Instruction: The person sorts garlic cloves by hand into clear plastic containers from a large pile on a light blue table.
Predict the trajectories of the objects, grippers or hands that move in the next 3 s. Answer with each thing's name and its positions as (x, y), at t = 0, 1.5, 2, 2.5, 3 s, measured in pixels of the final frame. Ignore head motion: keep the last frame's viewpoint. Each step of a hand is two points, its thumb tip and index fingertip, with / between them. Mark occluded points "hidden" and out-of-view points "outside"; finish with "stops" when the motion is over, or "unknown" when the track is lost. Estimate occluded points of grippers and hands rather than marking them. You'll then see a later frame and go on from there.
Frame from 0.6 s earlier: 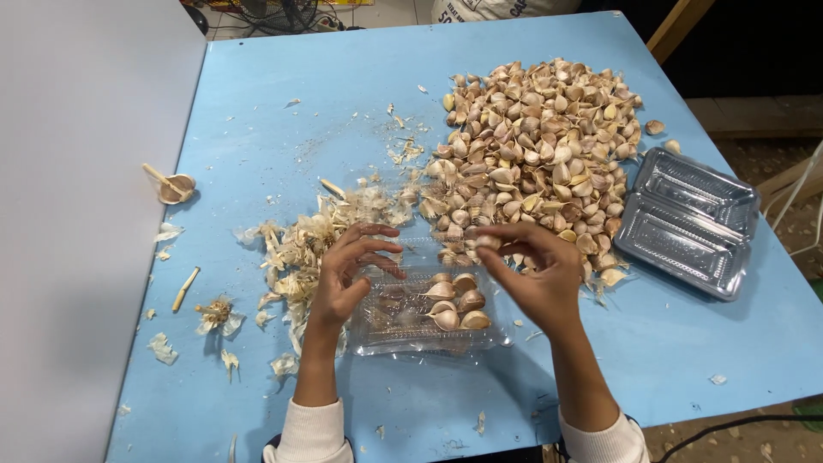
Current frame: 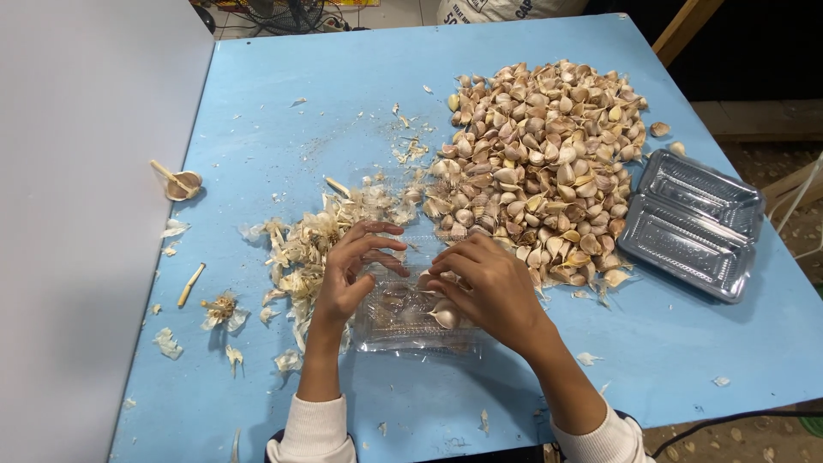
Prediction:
right hand: (430, 280)/(433, 274) (498, 241)/(486, 243) (531, 264)/(523, 253) (531, 272)/(537, 252) (537, 263)/(547, 247)

